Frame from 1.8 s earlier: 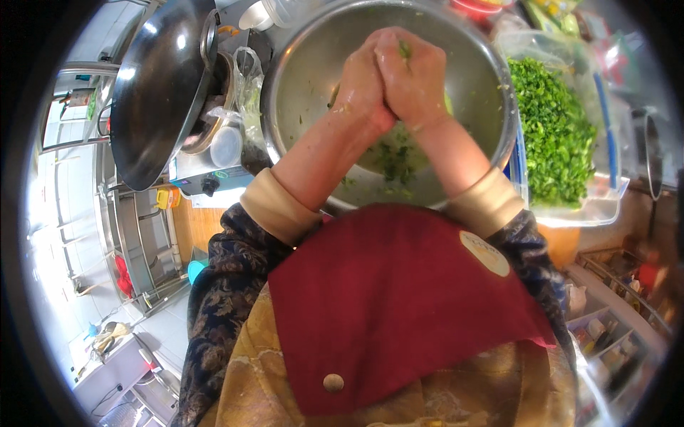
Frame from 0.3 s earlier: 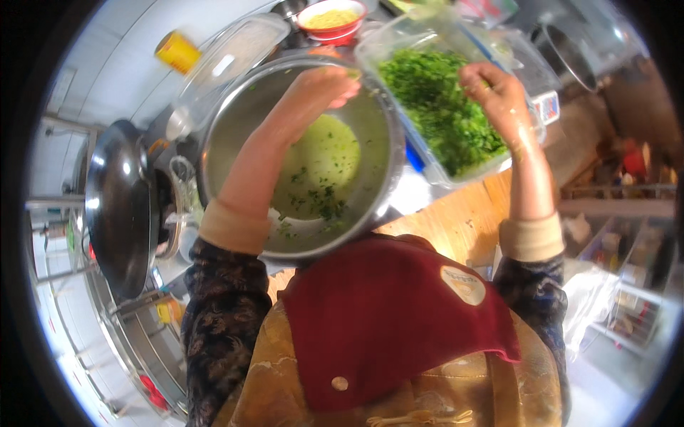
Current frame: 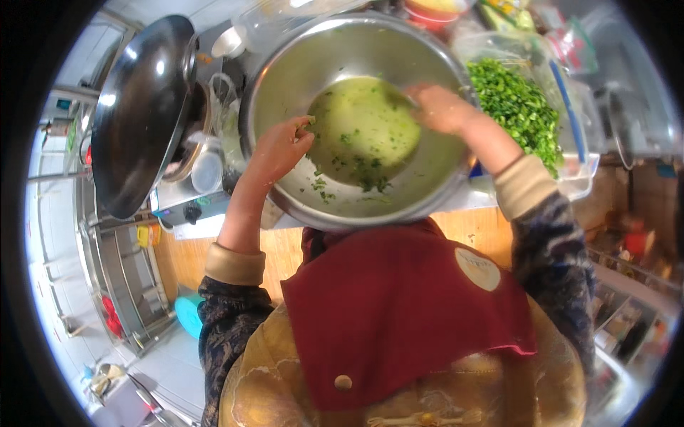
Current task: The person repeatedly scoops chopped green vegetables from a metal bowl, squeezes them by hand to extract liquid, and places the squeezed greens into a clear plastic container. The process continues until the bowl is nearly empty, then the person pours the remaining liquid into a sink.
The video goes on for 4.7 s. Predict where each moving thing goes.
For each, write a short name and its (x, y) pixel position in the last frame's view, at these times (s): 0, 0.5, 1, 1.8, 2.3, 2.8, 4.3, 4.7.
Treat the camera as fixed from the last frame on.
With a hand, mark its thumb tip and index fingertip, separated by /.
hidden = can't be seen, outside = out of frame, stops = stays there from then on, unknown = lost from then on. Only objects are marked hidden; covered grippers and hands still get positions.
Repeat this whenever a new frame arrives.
handful of chopped greens: (370, 176) (370, 188) (361, 174) (368, 170) (373, 173) (354, 137) (294, 140) (291, 144)
left hand: (314, 137)/(312, 122) (336, 182)/(338, 171) (284, 142)/(284, 138) (309, 154)/(310, 141) (365, 176)/(362, 168) (357, 126)/(370, 144) (305, 127)/(311, 132) (309, 124)/(319, 123)
right hand: (413, 111)/(401, 96) (383, 167)/(364, 166) (309, 137)/(307, 121) (397, 157)/(373, 157) (379, 163)/(375, 161) (373, 162)/(365, 155) (341, 228)/(342, 216) (320, 178)/(314, 170)

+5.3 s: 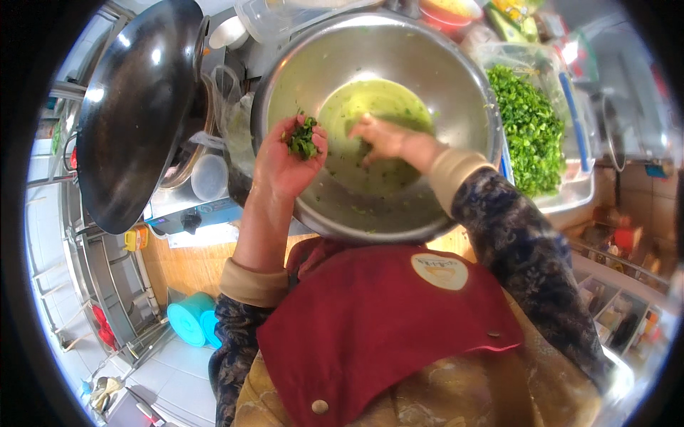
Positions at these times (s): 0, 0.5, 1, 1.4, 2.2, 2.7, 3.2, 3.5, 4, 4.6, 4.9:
large stainless steel bowl: (376, 128) (376, 128) (376, 128) (376, 128) (376, 128) (376, 128) (376, 128) (376, 128) (380, 127) (356, 262) (235, 333)
handful of chopped greens: (302, 140) (321, 146) (371, 103) (420, 71) (398, 91) (537, 164) hidden hidden hidden hidden hidden
left hand: (293, 118)/(298, 120) (312, 126)/(320, 122) (366, 70)/(376, 78) (406, 53)/(415, 60) (396, 61)/(399, 71) (559, 112)/(552, 87) (369, 87)/(370, 72) (252, 147)/(238, 134) (267, 171)/(263, 165) (255, 325)/(247, 301) (235, 377)/(229, 367)
right hand: (366, 161)/(352, 139) (354, 140)/(347, 138) (370, 73)/(360, 69) (408, 52)/(396, 55) (422, 108)/(421, 94) (538, 175)/(537, 159) (493, 101)/(492, 88) (496, 184)/(492, 185) (481, 170)/(484, 156) (507, 339)/(534, 289) (303, 388)/(281, 371)

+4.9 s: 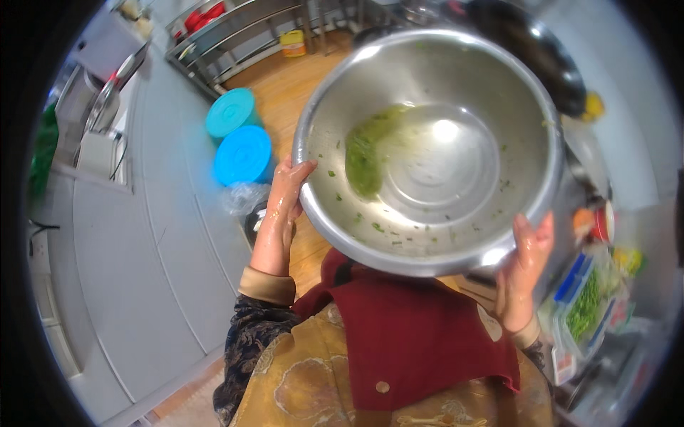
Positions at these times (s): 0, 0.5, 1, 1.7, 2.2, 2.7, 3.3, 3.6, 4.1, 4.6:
large stainless steel bowl: (427, 153) (318, 49) (252, 41) (214, 18) outside outside outside stops
left hand: (314, 161)/(313, 152) (248, 101)/(245, 100) (201, 65)/(196, 67) (165, 39)/(164, 40) outside outside stops
right hand: (517, 218)/(529, 193) (396, 63)/(397, 55) (309, 31)/(310, 33) (254, 6)/(255, 11) outside/(256, 0) (244, 7)/(243, 7) (241, 11)/(237, 12) stops

